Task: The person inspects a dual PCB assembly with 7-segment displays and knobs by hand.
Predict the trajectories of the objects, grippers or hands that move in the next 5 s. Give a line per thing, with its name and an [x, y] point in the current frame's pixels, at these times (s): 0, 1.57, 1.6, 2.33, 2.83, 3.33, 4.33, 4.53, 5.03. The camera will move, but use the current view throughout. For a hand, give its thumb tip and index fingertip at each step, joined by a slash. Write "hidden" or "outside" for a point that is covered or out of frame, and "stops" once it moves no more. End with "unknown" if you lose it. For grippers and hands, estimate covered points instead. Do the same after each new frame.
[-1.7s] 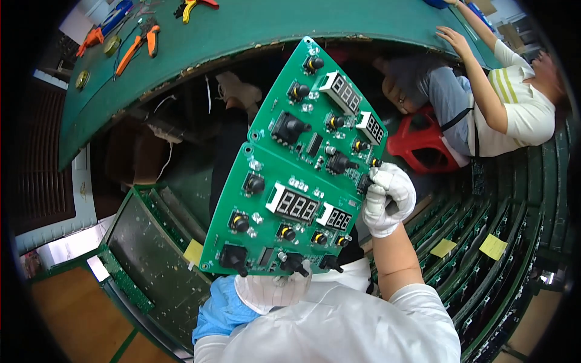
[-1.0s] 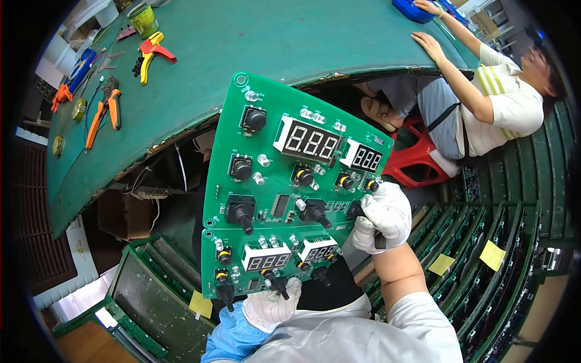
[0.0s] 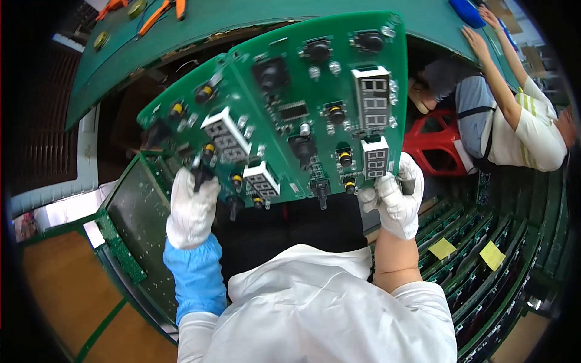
green dual circuit board with displays and knobs: [286, 123] [369, 7] [368, 3] outside [333, 0] [331, 4] outside outside [416, 1]
small flat metal tool: [407, 187] hidden hidden hidden hidden [376, 105] [372, 55] [399, 52] [432, 54]
left hand: [210, 182]/[206, 172] [377, 44]/[355, 47] [376, 42]/[355, 45] [368, 32]/[353, 33] [354, 56]/[336, 57] [88, 307]/[92, 315] outside outside outside
right hand: [381, 171]/[372, 159] [390, 61]/[384, 59] [389, 60]/[384, 58] [383, 50]/[386, 46] [376, 62]/[378, 55] [411, 69]/[411, 65] [398, 22]/[397, 25] [417, 22]/[416, 26] [435, 27]/[433, 28]

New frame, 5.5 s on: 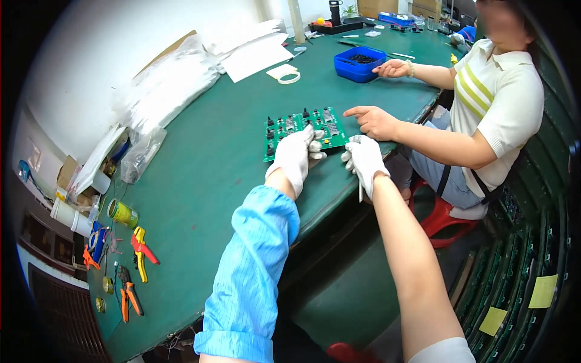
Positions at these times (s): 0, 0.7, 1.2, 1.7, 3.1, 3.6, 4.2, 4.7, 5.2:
green dual circuit board with displays and knobs: [305, 132] [308, 132] [294, 146] hidden hidden hidden hidden hidden hidden
small flat metal tool: [360, 189] [359, 189] hidden hidden hidden hidden hidden outside outside
left hand: [308, 126]/[321, 134] [313, 115]/[316, 123] [223, 302]/[228, 299] outside unknown
right hand: [349, 145]/[347, 144] [353, 143]/[349, 143] [342, 146]/[339, 147] [315, 282]/[319, 281] outside outside outside outside outside

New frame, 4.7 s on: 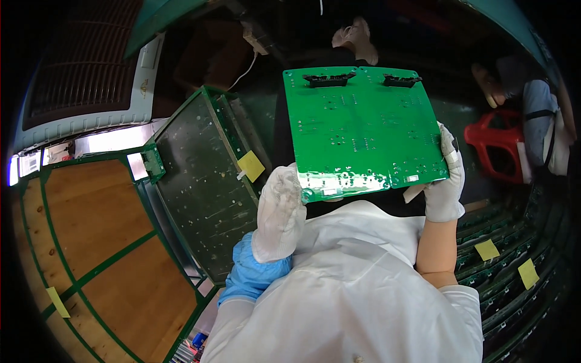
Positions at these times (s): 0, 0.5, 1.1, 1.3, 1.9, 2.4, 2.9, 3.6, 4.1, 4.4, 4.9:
green dual circuit board with black connectors: [365, 132] [366, 134] [372, 133] [375, 132] [381, 131] [383, 132] [386, 136] [386, 139] [382, 145] [383, 162] [400, 172]
small flat metal tool: [416, 191] [414, 194] [411, 201] [411, 201] [410, 203] hidden hidden hidden hidden hidden hidden
left hand: [283, 179]/[306, 173] [279, 177]/[301, 161] [256, 180]/[275, 174] [263, 179]/[282, 172] [263, 176]/[277, 163] [263, 179]/[276, 167] [261, 182]/[270, 162] [260, 184]/[275, 170] [277, 192]/[285, 183] [276, 206]/[282, 199] [292, 222]/[289, 216]
right hand: [453, 135]/[435, 121] [449, 137]/[432, 125] [452, 144]/[432, 126] [451, 142]/[432, 125] [456, 143]/[432, 126] [455, 146]/[431, 130] [455, 148]/[432, 132] [456, 149]/[435, 135] [468, 160]/[442, 137] [468, 172]/[451, 145] [465, 187]/[457, 162]

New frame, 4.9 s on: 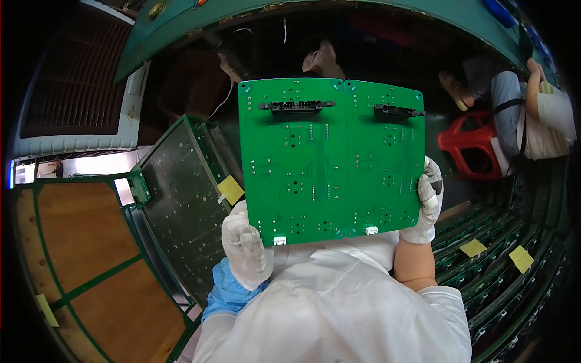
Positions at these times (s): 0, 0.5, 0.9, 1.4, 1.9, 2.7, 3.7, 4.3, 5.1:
green dual circuit board with black connectors: [338, 161] [334, 166] [325, 169] [327, 173] [323, 180] [330, 176] [338, 171] [345, 168] [344, 166]
left hand: [259, 223]/[257, 220] [282, 235]/[274, 209] [242, 215]/[284, 189] [257, 227]/[288, 200] [236, 226]/[275, 202] [256, 236]/[278, 205] [251, 222]/[277, 206] [273, 216]/[278, 201] [277, 215]/[298, 209]
right hand: [424, 179]/[415, 159] [422, 172]/[411, 154] [404, 157]/[394, 146] [413, 161]/[403, 148] [418, 167]/[404, 157] [417, 164]/[405, 155] [419, 195]/[421, 175] [433, 198]/[423, 175] [439, 185]/[422, 164]

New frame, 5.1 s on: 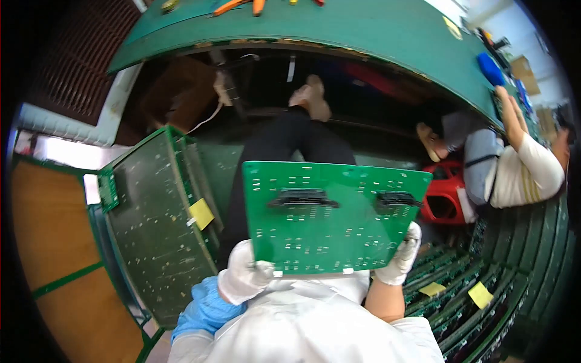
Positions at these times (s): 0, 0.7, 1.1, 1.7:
green dual circuit board with black connectors: [334, 220] [335, 202] [335, 208] [332, 233]
left hand: [272, 261]/[286, 253] [281, 253]/[290, 256] [278, 249]/[290, 238] [281, 230]/[300, 221]
right hand: [413, 242]/[399, 221] [404, 216]/[390, 201] [399, 222]/[387, 204] [402, 223]/[386, 210]

